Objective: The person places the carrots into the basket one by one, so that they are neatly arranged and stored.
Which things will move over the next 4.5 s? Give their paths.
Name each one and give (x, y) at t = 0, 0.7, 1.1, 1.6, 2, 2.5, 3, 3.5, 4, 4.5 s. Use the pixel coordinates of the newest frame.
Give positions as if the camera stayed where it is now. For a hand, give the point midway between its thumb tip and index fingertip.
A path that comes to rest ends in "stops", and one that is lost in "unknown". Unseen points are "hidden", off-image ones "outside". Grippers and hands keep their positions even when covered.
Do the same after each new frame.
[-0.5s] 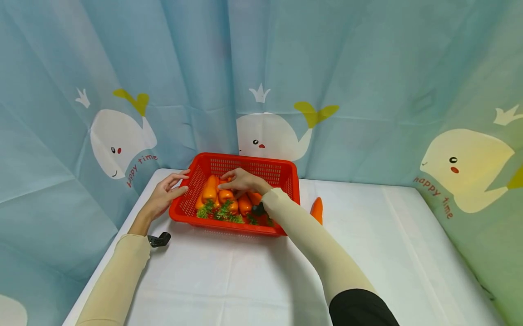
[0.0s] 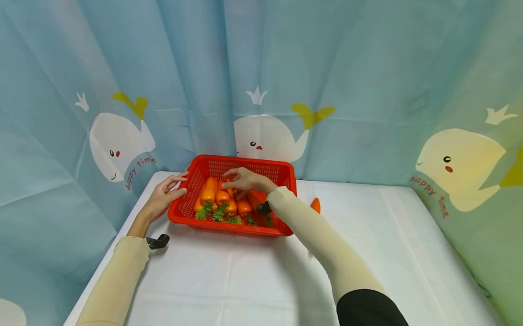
right hand: (233, 182) (276, 175) (307, 176) (348, 188) (349, 194) (337, 199) (324, 209) (319, 212) (319, 214) (328, 211)

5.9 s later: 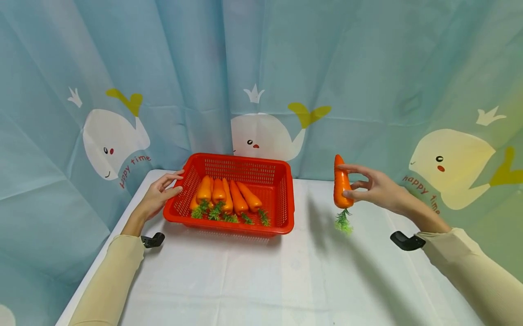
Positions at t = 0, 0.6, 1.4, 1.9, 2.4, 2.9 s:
orange carrot with green leaves: (342, 185) (299, 174) (250, 180) (239, 188) (234, 193) (234, 193)
right hand: (350, 182) (307, 171) (256, 177) (244, 183) (238, 189) (237, 189)

